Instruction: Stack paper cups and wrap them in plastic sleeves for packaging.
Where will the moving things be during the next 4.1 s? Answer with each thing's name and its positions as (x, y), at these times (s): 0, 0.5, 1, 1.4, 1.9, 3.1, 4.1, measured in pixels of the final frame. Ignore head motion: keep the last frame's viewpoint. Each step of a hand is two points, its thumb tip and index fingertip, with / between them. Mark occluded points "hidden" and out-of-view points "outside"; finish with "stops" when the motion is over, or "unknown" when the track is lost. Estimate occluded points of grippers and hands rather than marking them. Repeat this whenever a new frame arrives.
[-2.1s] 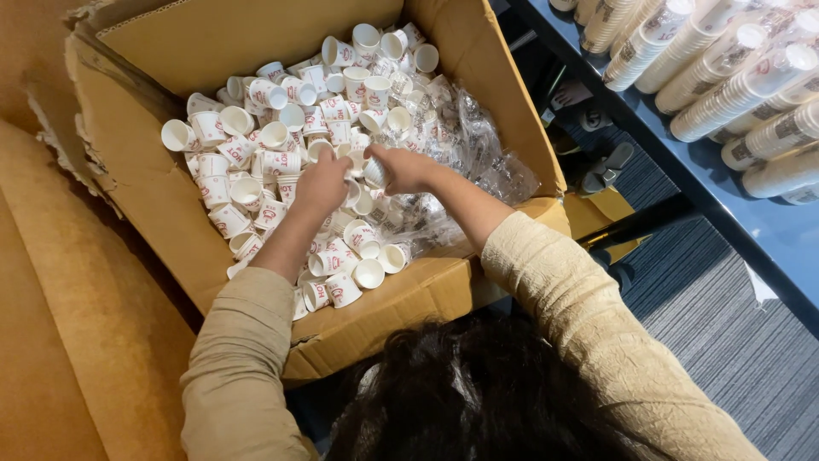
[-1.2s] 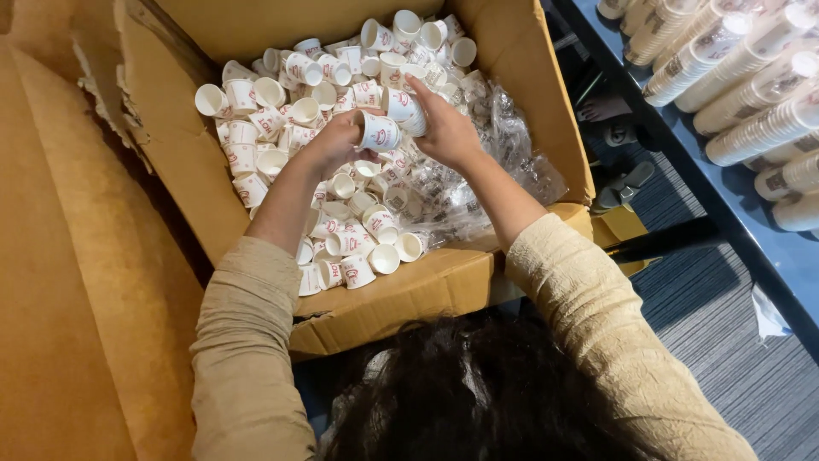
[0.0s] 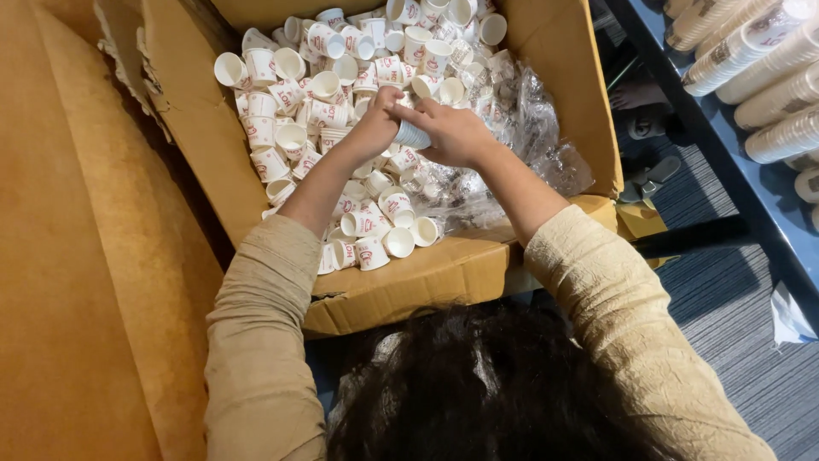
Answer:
stack of white paper cups: (412, 132) (434, 131) (422, 126) (428, 138) (429, 123) (415, 108) (426, 100)
white paper cup with red print: hidden (377, 141) (407, 101) hidden hidden hidden hidden
left hand: (398, 117)/(401, 95) (377, 165)/(380, 159) (395, 102)/(396, 82) (420, 125)/(421, 111) (342, 118)/(343, 107) (346, 106)/(353, 85) (382, 52)/(361, 72)
right hand: (421, 154)/(389, 107) (447, 166)/(421, 105) (427, 161)/(420, 91) (439, 167)/(414, 105) (437, 159)/(421, 92) (424, 152)/(418, 74) (432, 146)/(438, 60)

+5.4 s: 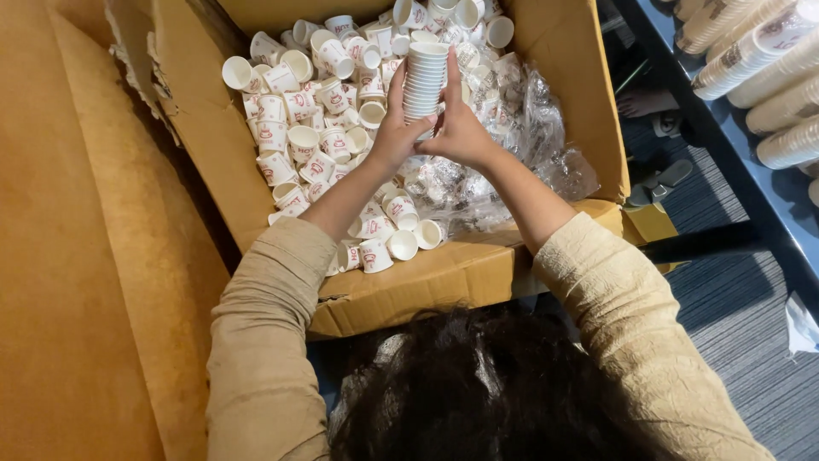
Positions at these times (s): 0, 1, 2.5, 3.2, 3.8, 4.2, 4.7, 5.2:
stack of white paper cups: (424, 83) (510, 47) (549, 36) (487, 59) (486, 55) (513, 45) (483, 54) (483, 50)
clear plastic sleeve: hidden (472, 165) (366, 49) (431, 102) (438, 122) (436, 104) (434, 115) (434, 111)
left hand: (430, 120)/(403, 62) (459, 177)/(454, 181) (321, 67)/(316, 67) (410, 86)/(408, 87) (422, 93)/(418, 91) (420, 96)/(412, 94) (418, 97)/(412, 95) (419, 89)/(411, 85)
right hand: (419, 147)/(457, 49) (477, 75)/(568, 20) (513, 53)/(613, 35) (477, 76)/(535, 20) (478, 70)/(536, 18) (488, 70)/(587, 23) (473, 86)/(542, 11) (465, 73)/(544, 14)

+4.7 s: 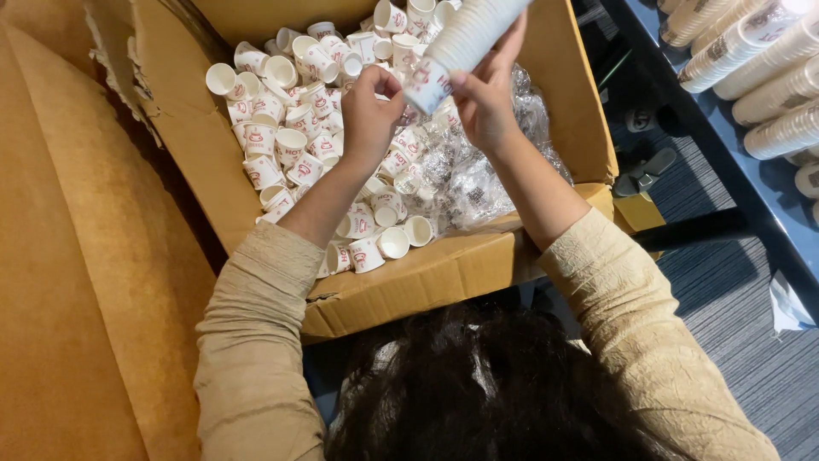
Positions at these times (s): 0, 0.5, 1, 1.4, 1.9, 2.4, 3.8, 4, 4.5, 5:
stack of white paper cups: (463, 45) (463, 41) (439, 49) (460, 39) (452, 46) (418, 75) (399, 74) (409, 80) (397, 87) (413, 87)
clear plastic sleeve: (417, 109) (417, 104) (411, 112) (411, 90) (414, 100) (411, 117) (410, 115) (418, 124) (413, 129) (432, 124)
left hand: (401, 91)/(394, 90) (401, 83)/(393, 79) (404, 94)/(400, 91) (424, 113)/(420, 64) (427, 112)/(399, 45) (433, 118)/(395, 36) (412, 79)/(389, 33) (423, 83)/(404, 37) (413, 91)/(391, 52) (432, 114)/(409, 57)
right hand: (455, 77)/outside (446, 65)/(523, 1) (416, 100)/(484, 10) (428, 87)/(515, 3) (416, 100)/(511, 16) (416, 96)/(449, 41) (397, 123)/(413, 50) (411, 133)/(423, 39) (417, 94)/(418, 87) (437, 82)/(439, 78)

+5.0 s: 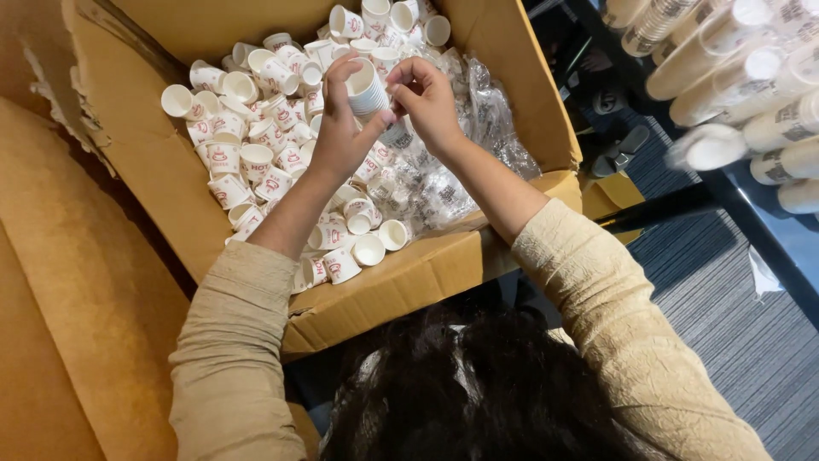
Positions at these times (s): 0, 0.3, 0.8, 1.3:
stack of white paper cups: (367, 93) (375, 95) (373, 98) (367, 75)
clear plastic sleeve: (392, 128) (397, 127) (396, 128) (376, 104)
left hand: (389, 118)/(357, 65) (395, 138)/(364, 58) (389, 133)/(369, 65) (386, 113)/(332, 54)
right hand: (391, 86)/(392, 82) (394, 83)/(393, 80) (393, 81)/(395, 73) (397, 64)/(398, 48)

